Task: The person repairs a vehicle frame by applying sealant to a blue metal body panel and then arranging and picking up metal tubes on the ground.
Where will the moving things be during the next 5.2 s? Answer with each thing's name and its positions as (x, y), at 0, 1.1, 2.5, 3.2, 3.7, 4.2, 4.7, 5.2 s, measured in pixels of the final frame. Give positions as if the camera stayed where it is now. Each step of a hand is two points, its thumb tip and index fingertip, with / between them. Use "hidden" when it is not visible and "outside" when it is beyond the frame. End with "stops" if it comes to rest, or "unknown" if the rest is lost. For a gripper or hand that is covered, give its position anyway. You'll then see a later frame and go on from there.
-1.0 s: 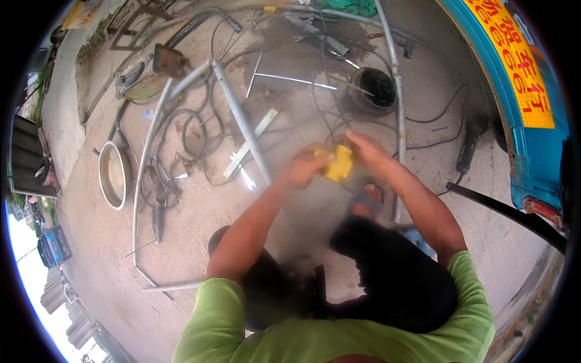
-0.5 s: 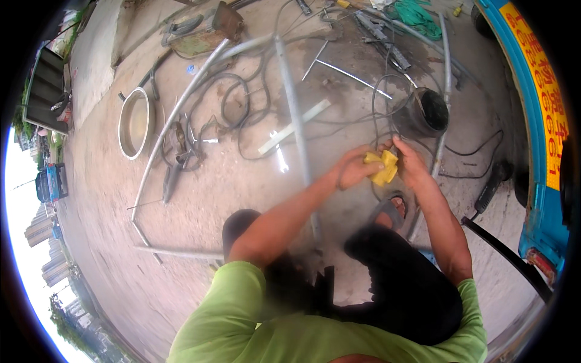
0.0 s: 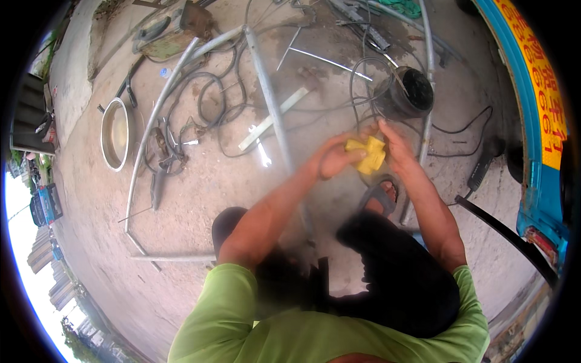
yellow power socket block: (368, 154) (353, 147) stops
left hand: (366, 153)/(367, 146) (225, 144)/(220, 136) (226, 190)/(215, 178) (218, 274)/(210, 264) (216, 277)/(211, 269) (206, 236)/(205, 228) (229, 169)/(228, 165) (258, 45)/(257, 43)
right hand: (381, 121)/(372, 125) (398, 149)/(401, 143) (431, 179)/(443, 169) (423, 179)/(438, 165) (422, 178)/(436, 165) (423, 179)/(437, 165) (428, 181)/(438, 165) (435, 230)/(442, 220)

